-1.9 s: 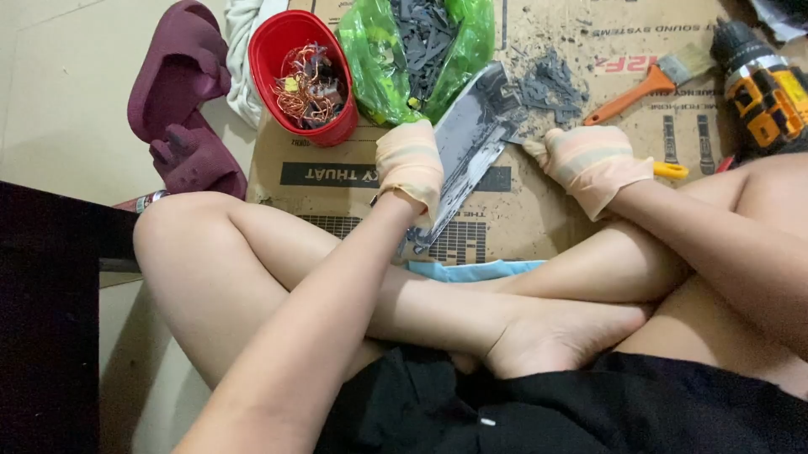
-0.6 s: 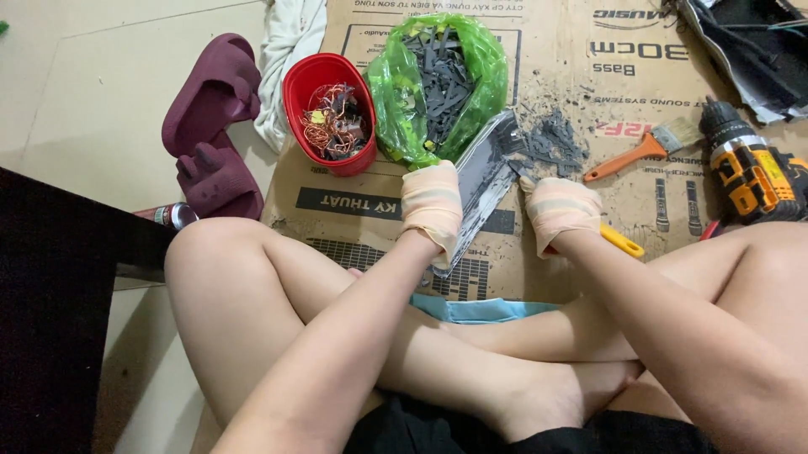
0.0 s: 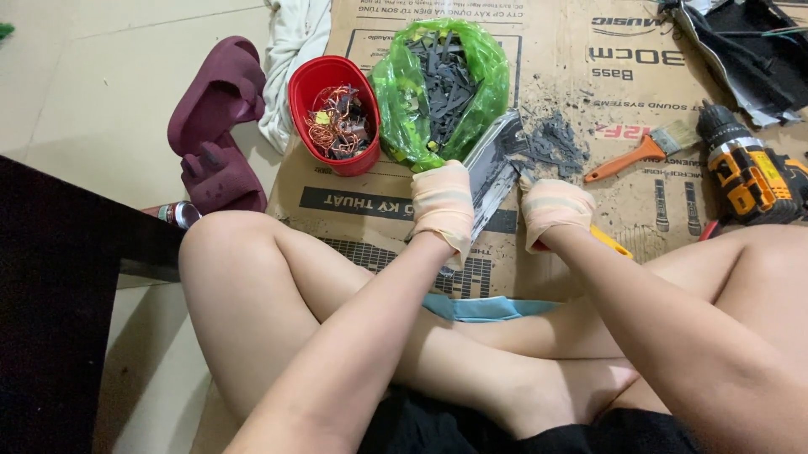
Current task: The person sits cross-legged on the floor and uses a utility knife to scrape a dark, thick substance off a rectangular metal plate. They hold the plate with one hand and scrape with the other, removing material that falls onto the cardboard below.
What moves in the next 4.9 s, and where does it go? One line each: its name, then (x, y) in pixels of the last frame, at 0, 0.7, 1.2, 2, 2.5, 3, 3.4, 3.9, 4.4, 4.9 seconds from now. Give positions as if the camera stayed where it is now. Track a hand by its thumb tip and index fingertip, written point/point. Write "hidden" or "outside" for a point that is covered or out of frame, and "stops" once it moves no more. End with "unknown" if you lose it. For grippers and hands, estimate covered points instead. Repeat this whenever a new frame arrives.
grey rectangular metal plate: (486, 183) (483, 186) (483, 185) (484, 192) (483, 189) (485, 194) (480, 196) (479, 195) (488, 202) (472, 203)
yellow-handled utility knife: (568, 212) (582, 212) (573, 206) (565, 200) (579, 213) (576, 205) (587, 221) (577, 211) (578, 206) (580, 216)
left hand: (447, 191)/(446, 187) (446, 197)/(442, 193) (445, 201)/(439, 197) (454, 202)/(444, 197) (454, 201)/(441, 196) (458, 200)/(443, 195) (455, 202)/(439, 198) (455, 201)/(436, 197) (468, 202)/(445, 198) (454, 203)/(430, 199)
right hand: (531, 204)/(537, 211) (530, 218)/(550, 203) (520, 197)/(554, 203) (538, 169)/(560, 197) (533, 219)/(557, 209) (533, 180)/(557, 203) (529, 204)/(554, 221) (530, 200)/(562, 212) (550, 180)/(562, 216) (532, 202)/(541, 198)

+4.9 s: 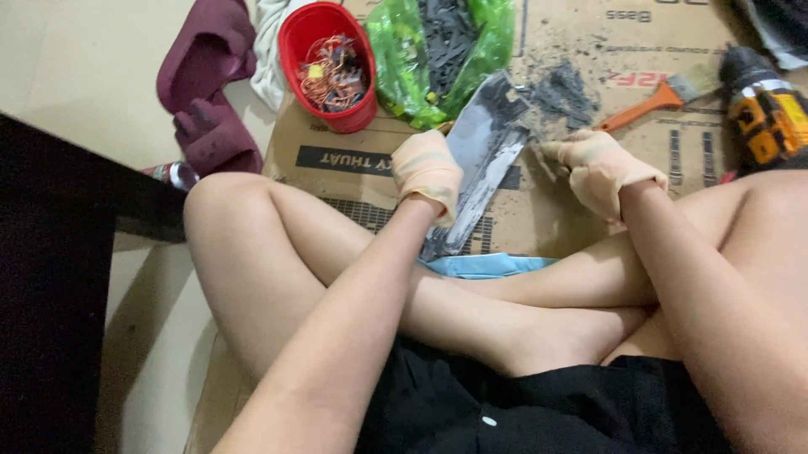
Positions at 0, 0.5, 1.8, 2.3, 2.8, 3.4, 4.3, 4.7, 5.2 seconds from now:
grey rectangular metal plate: (477, 156) (476, 150) (475, 139) (472, 136) (469, 136) (470, 134) (473, 123) stops
yellow-handled utility knife: (591, 170) (604, 154) (585, 179) (585, 178) (583, 178) (585, 179) (575, 156) (563, 170) (570, 168)
left hand: (459, 156)/(434, 154) (467, 158)/(439, 156) (451, 139)/(443, 131) (452, 155)/(413, 157) (451, 171)/(417, 183) (422, 184)/(408, 169) (430, 182)/(417, 168) stops
right hand: (541, 156)/(551, 153) (566, 128)/(577, 123) (538, 163)/(545, 166) (538, 165)/(547, 167) (538, 163)/(545, 184) (543, 160)/(545, 164) (520, 148)/(528, 143) (510, 166)/(512, 165) (513, 167)/(515, 165)

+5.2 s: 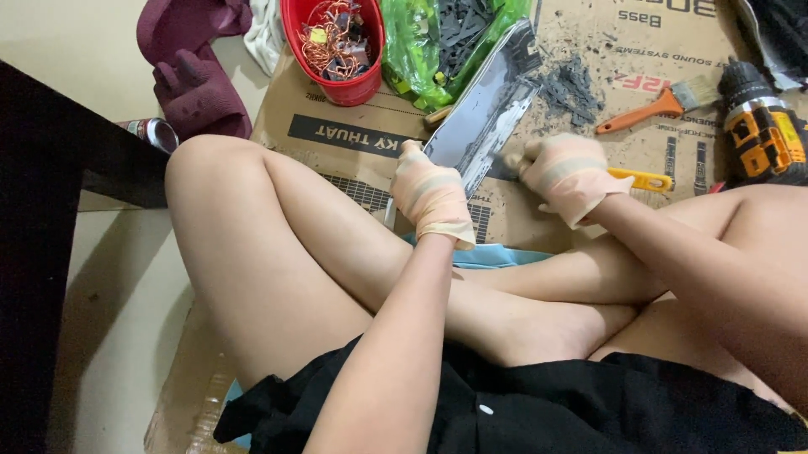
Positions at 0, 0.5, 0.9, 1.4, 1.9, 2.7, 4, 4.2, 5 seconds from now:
yellow-handled utility knife: (578, 170) (587, 165) (575, 195) (561, 207) (551, 212) (566, 207) (554, 212) (554, 213) (564, 202)
left hand: (435, 171)/(421, 155) (438, 173)/(424, 157) (437, 172)/(423, 156) (442, 171)/(430, 156) (442, 170)/(429, 156) (441, 170)/(431, 155) (449, 176)/(434, 155) stops
right hand: (522, 165)/(522, 163) (556, 202)/(539, 168) (518, 188)/(522, 188) (504, 197)/(507, 195) (492, 216)/(497, 208) (500, 206)/(508, 202) (497, 209)/(502, 209) (497, 211)/(498, 205) (502, 199)/(508, 193)

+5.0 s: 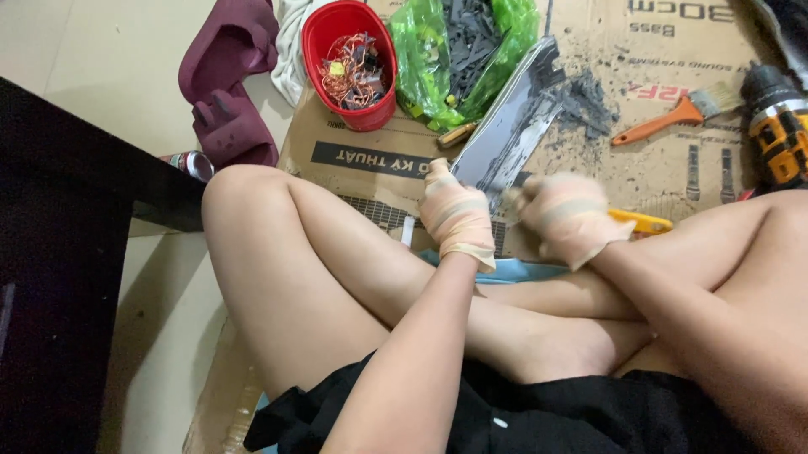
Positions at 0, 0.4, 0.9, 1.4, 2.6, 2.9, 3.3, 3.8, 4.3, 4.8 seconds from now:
grey rectangular metal plate: (508, 125) (509, 131) (500, 138) (502, 142) (516, 150) stops
yellow-handled utility knife: (578, 209) (573, 221) (573, 218) (576, 214) (552, 165) (557, 177) (558, 160) (578, 183) (580, 171) (570, 183)
left hand: (464, 187)/(449, 166) (461, 176)/(447, 167) (421, 142)/(419, 167) (424, 153)/(416, 172) (468, 206)/(473, 209) (473, 196)/(471, 203) (477, 200)/(473, 205) stops
right hand: (515, 209)/(522, 202) (510, 215)/(518, 216) (514, 213)/(519, 215) (519, 206)/(526, 214) (567, 121)/(550, 127) (528, 139)/(517, 161) (524, 122)/(543, 143) (521, 192)/(525, 185) (515, 167)/(525, 173) (530, 182)/(526, 174)

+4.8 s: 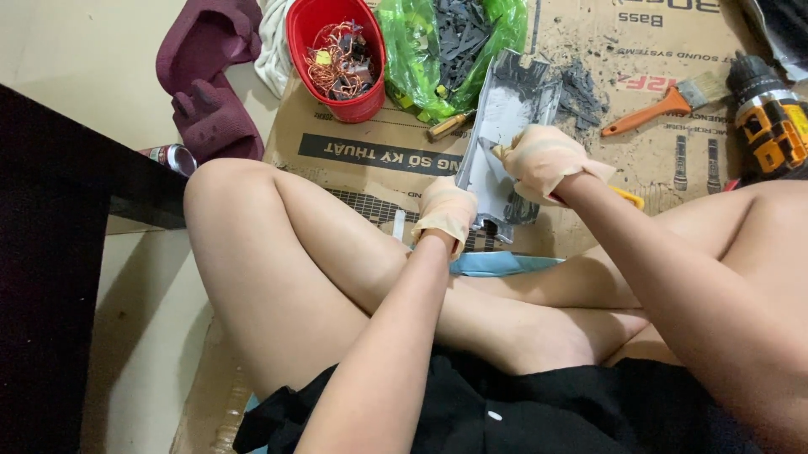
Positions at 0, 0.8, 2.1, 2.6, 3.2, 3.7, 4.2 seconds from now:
yellow-handled utility knife: (559, 173) (541, 186) (546, 191) (562, 185) (563, 182) (562, 180) (558, 187)
right hand: (520, 173)/(516, 164) (498, 168)/(509, 166) (500, 173)/(511, 170) (511, 185)/(517, 168) (522, 198)/(517, 169) (513, 187)/(513, 167) (509, 192)/(514, 172)

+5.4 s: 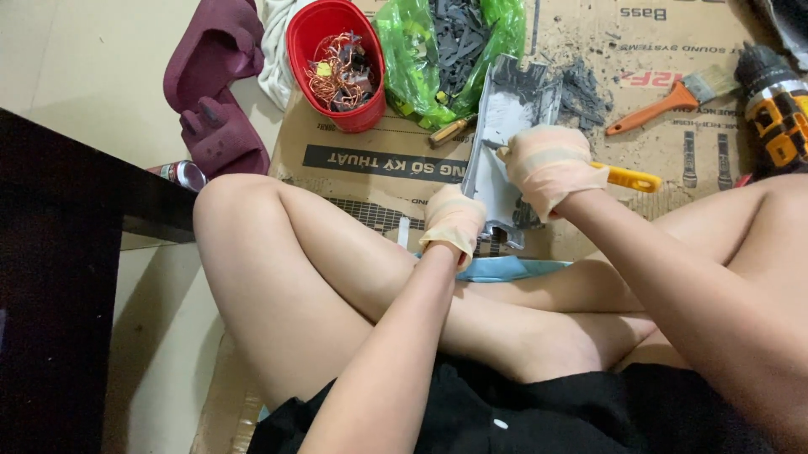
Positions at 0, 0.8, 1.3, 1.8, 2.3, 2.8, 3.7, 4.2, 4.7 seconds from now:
yellow-handled utility knife: (568, 165) (555, 175) (550, 181) (545, 183) (547, 185) (585, 224) (576, 225) stops
left hand: (474, 209)/(472, 204) (476, 210)/(468, 203) (476, 211)/(469, 203) (476, 210)/(472, 203) (474, 206)/(474, 199) (474, 188)/(466, 188) (476, 205)/(473, 193) stops
right hand: (528, 180)/(530, 161) (504, 158)/(513, 162) (504, 170)/(516, 168) (498, 153)/(519, 178) (500, 158)/(521, 182) (526, 213)/(534, 206) (511, 221)/(523, 208) (527, 227)/(527, 202) (521, 233)/(525, 203)

